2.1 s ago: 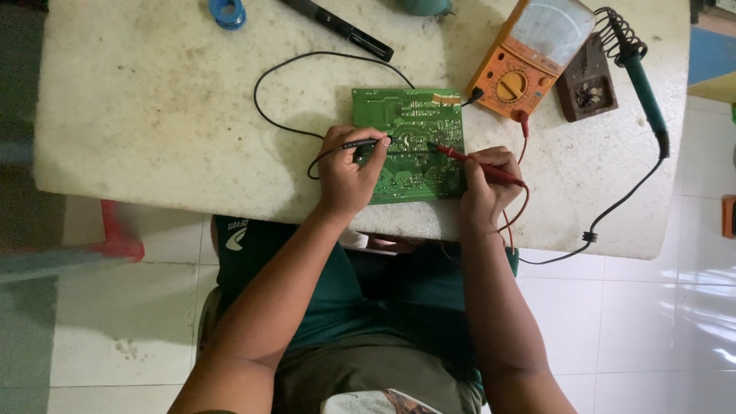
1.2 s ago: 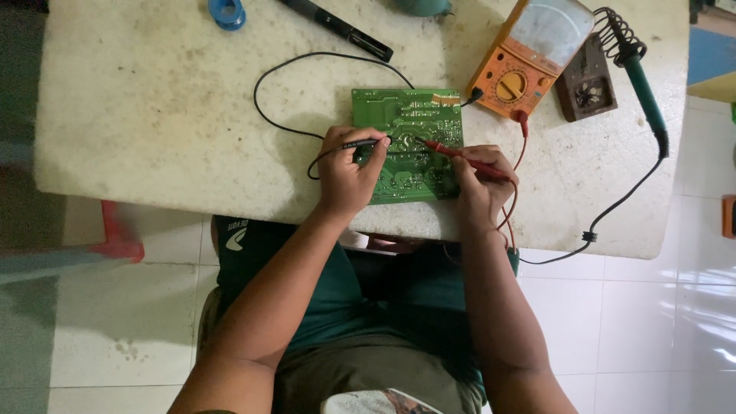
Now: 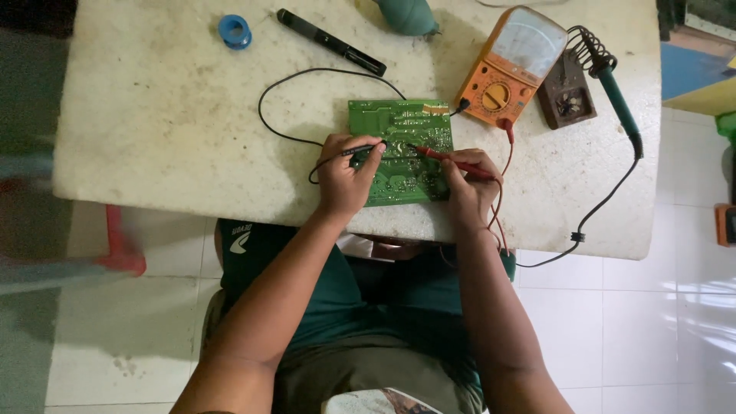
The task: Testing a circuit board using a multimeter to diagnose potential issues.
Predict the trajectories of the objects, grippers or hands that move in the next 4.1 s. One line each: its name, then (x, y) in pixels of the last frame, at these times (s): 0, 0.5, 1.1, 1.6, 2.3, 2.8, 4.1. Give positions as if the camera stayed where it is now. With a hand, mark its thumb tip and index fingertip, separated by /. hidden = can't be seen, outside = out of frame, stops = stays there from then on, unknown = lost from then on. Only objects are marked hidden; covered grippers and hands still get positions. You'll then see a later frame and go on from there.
red multimeter probe: (451, 161) (450, 162) (449, 162) (450, 162) (450, 160) (449, 162) (428, 188)
right hand: (444, 161)/(453, 162) (443, 161)/(452, 161) (442, 163)/(452, 163) (441, 162)/(452, 163) (443, 162)/(452, 164) (443, 162)/(452, 163) (426, 185)/(424, 192)

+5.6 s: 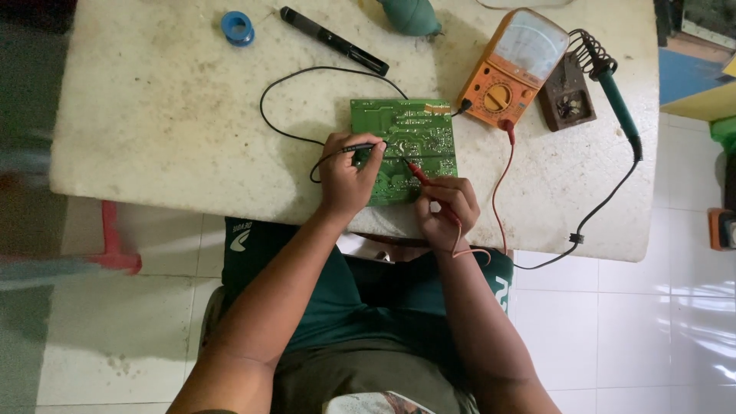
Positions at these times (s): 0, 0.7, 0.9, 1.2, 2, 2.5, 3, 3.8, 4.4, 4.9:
left hand: (381, 143)/(378, 141) (381, 143)/(379, 141) (380, 142)/(378, 141) (381, 143)/(379, 140) (382, 143)/(379, 141) (382, 142)/(378, 140) (376, 144)/(363, 142) stops

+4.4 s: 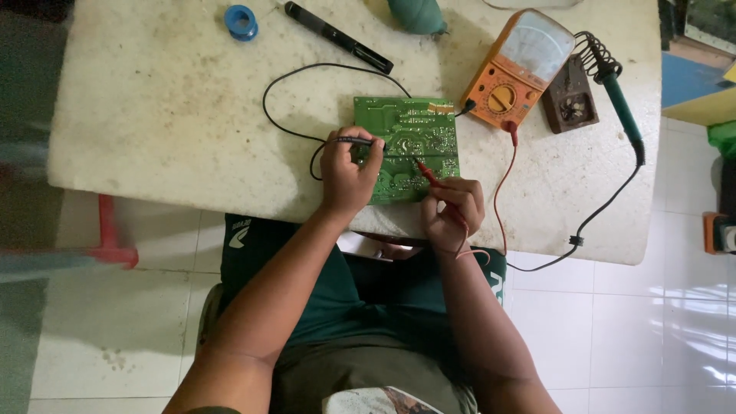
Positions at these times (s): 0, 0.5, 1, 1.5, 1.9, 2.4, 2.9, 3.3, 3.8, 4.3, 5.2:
left hand: (380, 142)/(369, 144) (380, 142)/(369, 143) (381, 144)/(371, 143) (380, 142)/(369, 142) (382, 142)/(370, 143) (385, 142)/(375, 143) (385, 142)/(375, 144) (386, 141)/(375, 143) (384, 141)/(374, 142) (383, 143)/(377, 142) (388, 144)/(387, 136)

